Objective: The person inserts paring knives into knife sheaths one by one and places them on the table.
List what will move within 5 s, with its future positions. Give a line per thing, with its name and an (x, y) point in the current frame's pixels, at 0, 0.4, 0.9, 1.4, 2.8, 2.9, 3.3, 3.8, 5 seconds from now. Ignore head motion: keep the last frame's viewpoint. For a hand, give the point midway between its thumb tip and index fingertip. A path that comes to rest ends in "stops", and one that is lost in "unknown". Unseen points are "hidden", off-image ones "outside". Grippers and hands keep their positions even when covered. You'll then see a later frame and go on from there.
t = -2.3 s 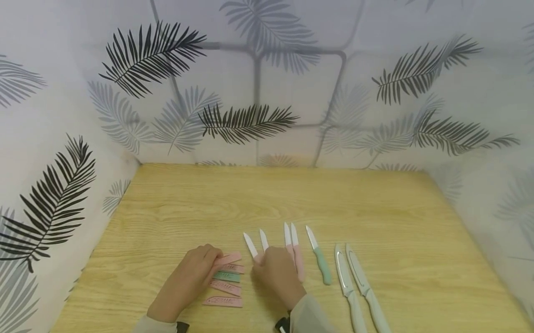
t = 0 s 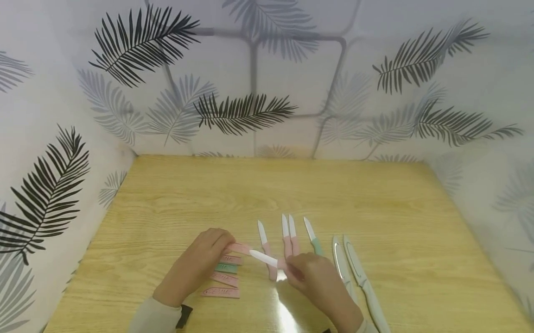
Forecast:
pink paring knife: (281, 265) (279, 264) (274, 264) (273, 266) (315, 259) (330, 258) (379, 270) (385, 284) (380, 281)
pink knife sheath: (238, 248) (242, 250) (252, 256) (252, 259) (296, 242) (314, 243) (366, 251) (373, 261) (370, 259)
left hand: (237, 240) (242, 243) (254, 248) (252, 251) (236, 243) (233, 244) (230, 245) stops
right hand: (289, 263) (286, 263) (281, 263) (278, 266) (315, 254) (329, 255) (372, 269) (378, 281) (379, 269)

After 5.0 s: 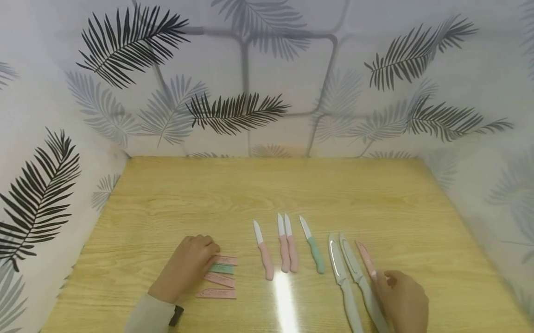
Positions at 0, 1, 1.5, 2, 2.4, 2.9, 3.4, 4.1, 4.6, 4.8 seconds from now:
pink knife sheath: (223, 260) (225, 259) (228, 248) (225, 244) stops
left hand: (224, 248) (226, 249) (229, 240) (224, 237) stops
right hand: (374, 265) (371, 259) (364, 258) (319, 245) (283, 239) (265, 244) (266, 249) (266, 248) (269, 248) (276, 246)

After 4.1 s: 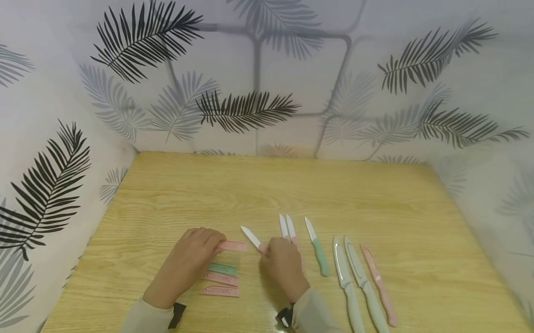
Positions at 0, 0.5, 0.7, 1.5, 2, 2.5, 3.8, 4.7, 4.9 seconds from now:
pink paring knife: (263, 249) (268, 247) (275, 248) (282, 259) (280, 263) (280, 265) (273, 265) (268, 266) (268, 265)
pink knife sheath: (231, 246) (232, 244) (231, 244) (233, 245) (234, 245) (235, 250) (244, 255) (248, 259) (248, 259)
left hand: (230, 238) (229, 237) (229, 237) (231, 237) (233, 239) (234, 241) (244, 246) (247, 249) (246, 249)
right hand: (271, 248) (274, 249) (281, 247) (288, 258) (288, 262) (288, 265) (282, 264) (277, 262) (277, 262)

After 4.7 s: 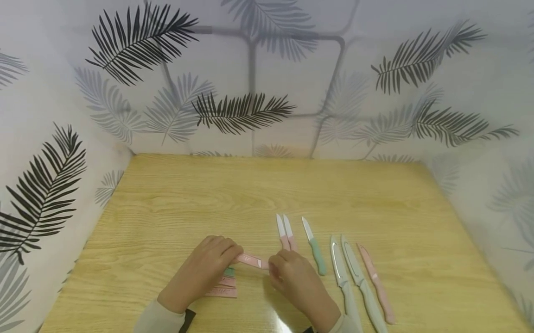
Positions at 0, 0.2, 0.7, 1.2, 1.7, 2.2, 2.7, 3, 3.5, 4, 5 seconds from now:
pink paring knife: (265, 265) (264, 265) (271, 265) (313, 259) (381, 280) (391, 285) (388, 285) (386, 285) (385, 279) (387, 277) (391, 280)
pink knife sheath: (245, 259) (245, 259) (249, 254) (296, 244) (368, 257) (379, 262) stops
green knife sheath: (228, 272) (228, 272) (228, 272) (228, 272) (228, 272) (228, 272) (228, 272) (228, 272) (220, 268) (225, 264) (225, 260)
left hand: (244, 249) (243, 250) (239, 246) (225, 253) (224, 253) (223, 253) (222, 252) (222, 256) (221, 257) (224, 257) (220, 251)
right hand: (274, 262) (274, 262) (280, 261) (316, 258) (374, 276) (384, 284) (383, 284) (388, 272) (377, 263) (372, 265) (364, 270)

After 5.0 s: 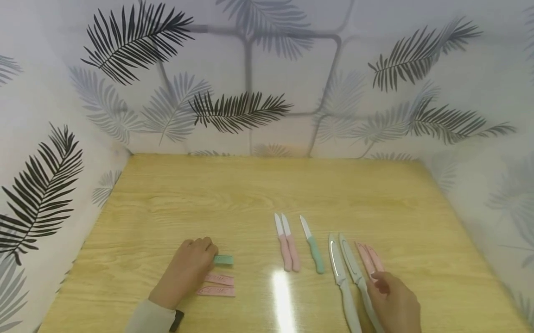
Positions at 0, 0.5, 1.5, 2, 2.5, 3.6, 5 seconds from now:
green paring knife: (312, 243) (312, 243) (313, 243) (313, 242) (312, 242) (310, 242) (282, 261)
green knife sheath: (220, 259) (221, 248) (230, 252) (229, 254) (228, 253) (229, 252) (236, 248)
left hand: (218, 250) (221, 242) (229, 245) (229, 246) (228, 246) (228, 245) (235, 241)
right hand: (362, 268) (354, 266) (315, 239) (311, 237) (309, 240) (309, 243) (285, 256)

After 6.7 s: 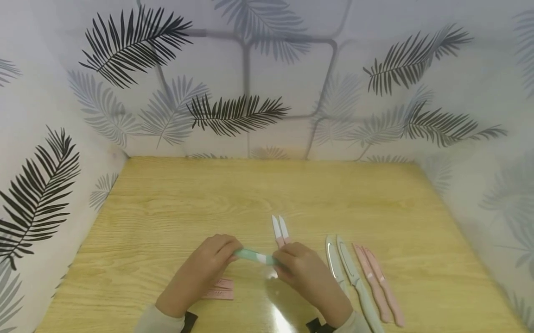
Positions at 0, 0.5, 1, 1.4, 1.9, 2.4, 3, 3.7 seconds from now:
green paring knife: (270, 261) (268, 260) (268, 262) (268, 263) (277, 262) (348, 261) (399, 282) (399, 288)
green knife sheath: (244, 253) (249, 256) (249, 257) (249, 259) (252, 254) (328, 242) (385, 259) (386, 265)
left hand: (244, 245) (248, 246) (249, 248) (248, 250) (243, 243) (226, 247) stops
right hand: (275, 255) (274, 255) (274, 256) (274, 257) (282, 256) (344, 258) (388, 279) (389, 284)

